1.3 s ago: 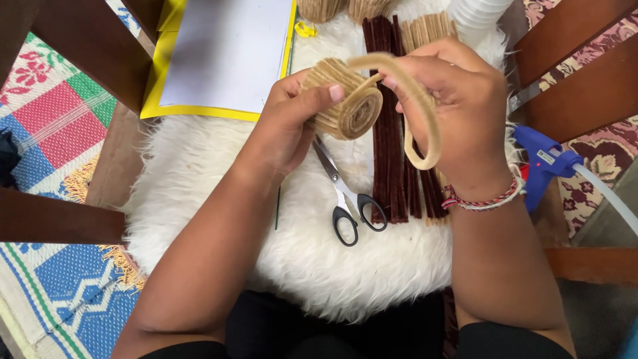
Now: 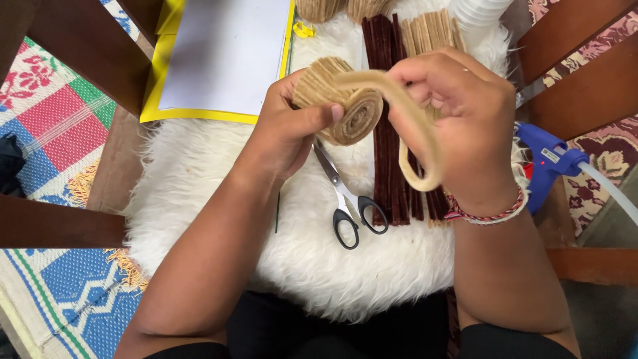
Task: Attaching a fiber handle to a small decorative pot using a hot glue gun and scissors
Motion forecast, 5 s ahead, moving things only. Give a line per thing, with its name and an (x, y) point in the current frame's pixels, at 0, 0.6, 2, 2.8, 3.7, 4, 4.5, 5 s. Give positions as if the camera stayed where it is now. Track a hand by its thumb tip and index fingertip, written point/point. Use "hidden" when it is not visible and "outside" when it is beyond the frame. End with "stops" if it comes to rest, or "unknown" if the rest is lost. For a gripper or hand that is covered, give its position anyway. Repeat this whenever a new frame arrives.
small tan pipe-cleaner pot: (341, 101) (339, 102) (337, 99) (332, 93) (319, 84) (319, 84) (318, 85) (312, 73)
long bent tan pipe cleaner: (431, 160) (399, 177) (413, 223) (378, 209) (359, 193) (400, 213) (421, 183) (414, 136)
left hand: (343, 111)/(345, 90) (347, 118)/(352, 90) (326, 111)/(347, 73) (312, 96)/(341, 67) (296, 87)/(324, 53) (299, 87)/(325, 53) (299, 85)/(320, 53) (298, 64)/(314, 50)
right hand: (387, 87)/(387, 85) (392, 90)/(385, 98) (388, 107)/(403, 87) (400, 99)/(395, 92) (360, 130)/(373, 123) (361, 122)/(369, 131) (351, 140)/(370, 115) (347, 134)/(359, 114)

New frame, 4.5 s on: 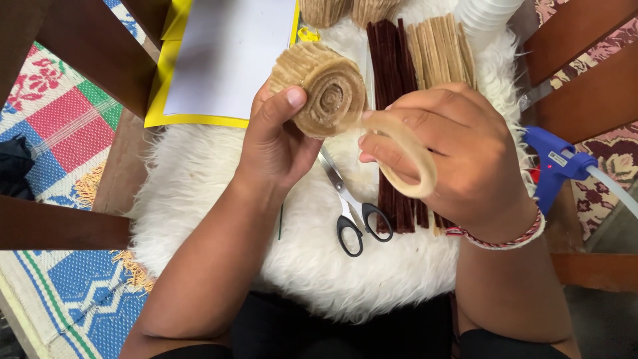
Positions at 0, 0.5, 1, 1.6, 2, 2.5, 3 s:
small tan pipe-cleaner pot: (319, 90) (313, 78) (310, 75) (316, 80) (335, 90) (349, 106) (361, 108)
long bent tan pipe cleaner: (421, 189) (415, 142) (388, 130) (401, 90) (396, 69) (407, 55) (417, 56)
left hand: (299, 91)/(321, 58) (299, 69)/(316, 54) (308, 64)/(315, 52) (333, 76)/(327, 65) (361, 97)/(351, 89) (359, 112)/(365, 100) (381, 135)/(373, 109)
right hand: (351, 146)/(371, 121) (348, 139)/(360, 119) (347, 136)/(354, 123) (353, 136)/(356, 129) (361, 130)/(376, 131) (377, 111)/(395, 122) (389, 88)/(392, 92)

